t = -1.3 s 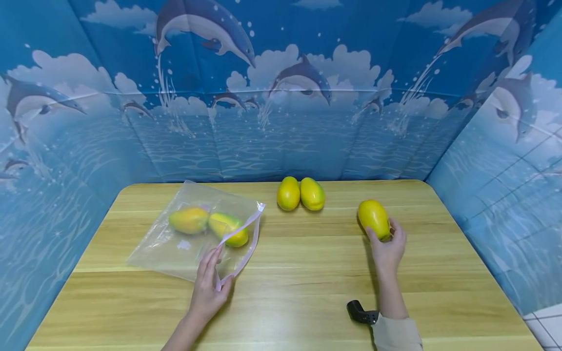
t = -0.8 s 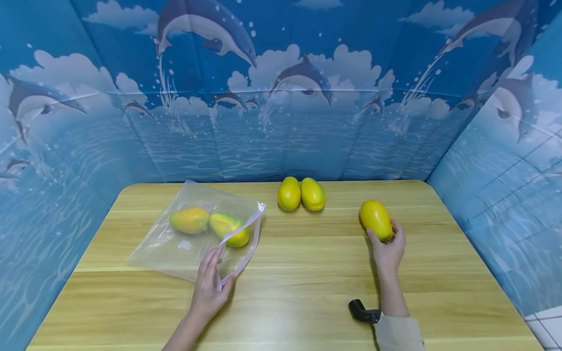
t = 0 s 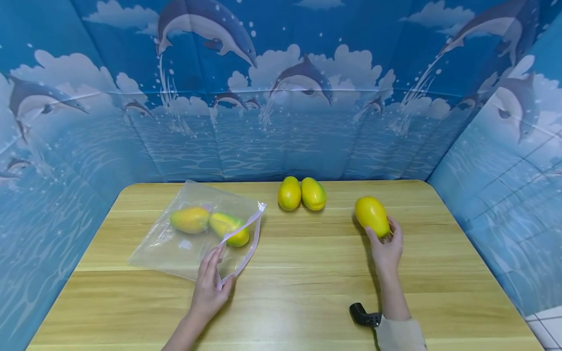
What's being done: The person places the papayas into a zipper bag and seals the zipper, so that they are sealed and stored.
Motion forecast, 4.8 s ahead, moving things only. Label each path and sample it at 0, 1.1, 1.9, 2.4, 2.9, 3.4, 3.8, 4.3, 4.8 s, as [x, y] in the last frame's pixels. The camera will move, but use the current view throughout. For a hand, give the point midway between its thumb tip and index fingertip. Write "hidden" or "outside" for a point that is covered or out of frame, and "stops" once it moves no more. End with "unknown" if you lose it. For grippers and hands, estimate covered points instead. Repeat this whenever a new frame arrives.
yellow papaya: [371, 216] [293, 232] [257, 253] [249, 251] [245, 247] [239, 243] [234, 243] [226, 243] [221, 242]
right hand: [387, 222] [309, 236] [274, 254] [265, 251] [258, 247] [255, 245] [256, 244] [248, 246] [244, 246]

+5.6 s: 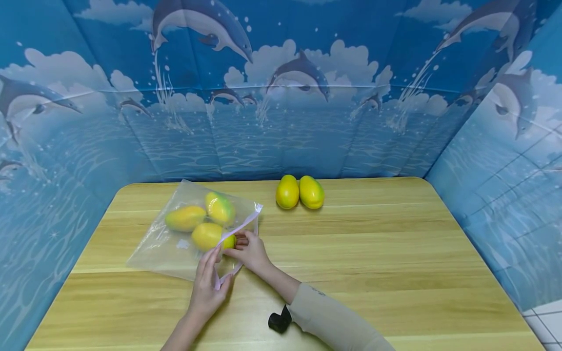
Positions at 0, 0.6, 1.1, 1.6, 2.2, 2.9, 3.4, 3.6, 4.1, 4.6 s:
yellow papaya: [311, 192] [311, 192] [311, 192] [312, 192] [313, 192] [317, 191] [313, 190] [304, 196] [282, 219] [271, 235]
right hand: [238, 243] [280, 216] [319, 194] [320, 195] [323, 194] [329, 194] [328, 195] [320, 200] [300, 222] [290, 235]

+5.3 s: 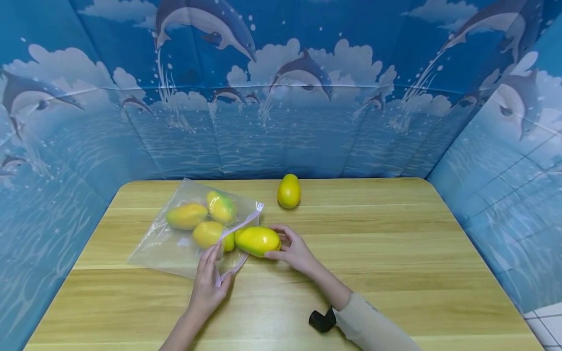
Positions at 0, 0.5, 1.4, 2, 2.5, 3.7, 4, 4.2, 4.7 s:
yellow papaya: [258, 241] [251, 238] [235, 236] [228, 237] [221, 238] [208, 241] stops
right hand: [276, 239] [269, 237] [252, 234] [248, 236] [244, 236] [237, 241] [236, 240] [236, 240] [264, 221]

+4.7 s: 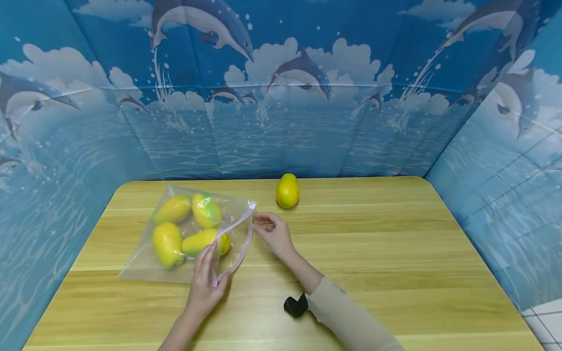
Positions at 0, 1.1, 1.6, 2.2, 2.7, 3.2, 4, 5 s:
yellow papaya: [287, 191] [288, 191] [289, 191] [290, 191] [287, 198] [277, 218] [260, 239] [246, 246]
right hand: [263, 221] [296, 194] [297, 192] [300, 193] [299, 200] [290, 218] [274, 239] [260, 245]

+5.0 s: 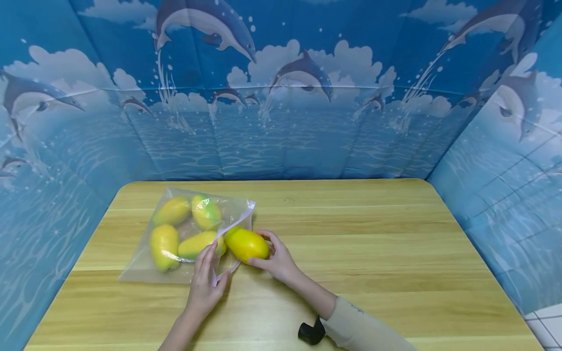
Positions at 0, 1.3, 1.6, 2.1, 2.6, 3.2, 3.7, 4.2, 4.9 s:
yellow papaya: [247, 246] [233, 239] [232, 237] [232, 230] [228, 232] [226, 227] [225, 226] [224, 225] [230, 227]
right hand: [261, 246] [245, 238] [244, 235] [243, 231] [245, 235] [241, 235] [241, 235] [243, 233] [263, 197]

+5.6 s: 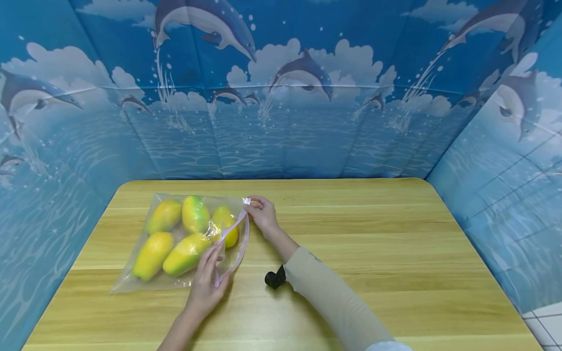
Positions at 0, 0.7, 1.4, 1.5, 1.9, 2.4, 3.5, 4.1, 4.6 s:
left hand: [234, 259] [226, 229] [242, 197] [245, 197] [253, 198] [254, 201] [253, 197] [251, 194] [248, 190]
right hand: [254, 202] [255, 203] [256, 203] [256, 203] [257, 203] [257, 204] [255, 216] [251, 233] [248, 250]

